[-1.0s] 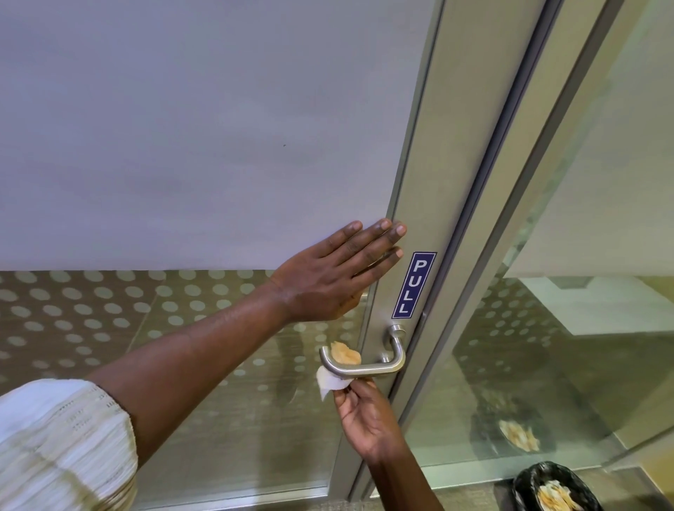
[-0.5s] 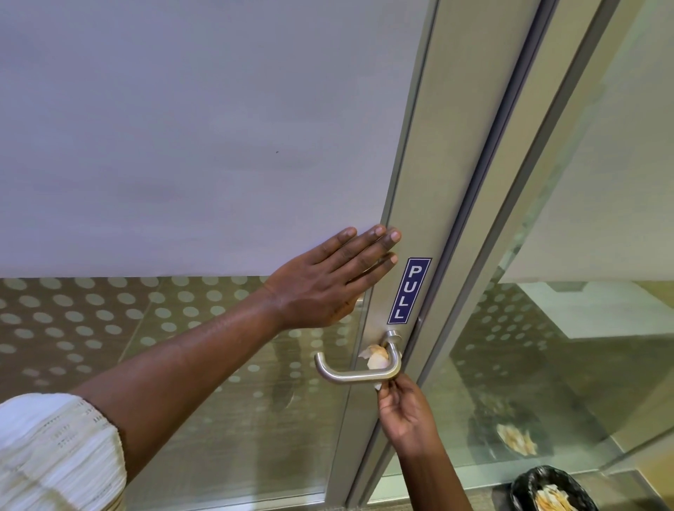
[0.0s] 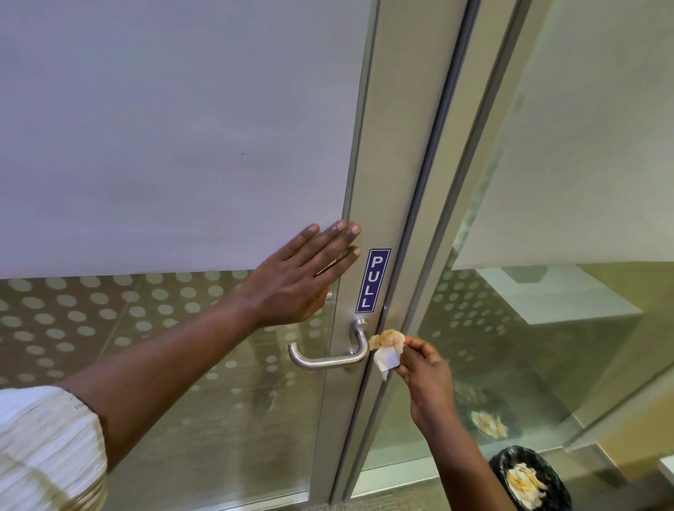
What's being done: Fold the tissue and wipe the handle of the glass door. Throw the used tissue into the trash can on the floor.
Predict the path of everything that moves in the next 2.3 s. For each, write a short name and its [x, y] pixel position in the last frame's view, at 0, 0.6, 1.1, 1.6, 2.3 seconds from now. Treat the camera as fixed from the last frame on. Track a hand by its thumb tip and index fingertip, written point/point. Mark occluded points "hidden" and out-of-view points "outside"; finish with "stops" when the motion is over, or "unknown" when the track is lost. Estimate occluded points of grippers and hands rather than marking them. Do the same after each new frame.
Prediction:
crumpled stained tissue: [388, 350] [435, 354] [544, 372] [653, 397] [661, 400]
left hand: [326, 274]/[352, 236] [385, 332]/[403, 289] [490, 362]/[496, 317] [600, 393]/[595, 351] [615, 392]/[609, 367]
right hand: [399, 348]/[395, 341] [450, 350]/[447, 343] [557, 367]/[556, 362] [669, 393]/[668, 388] [673, 400]/[673, 397]

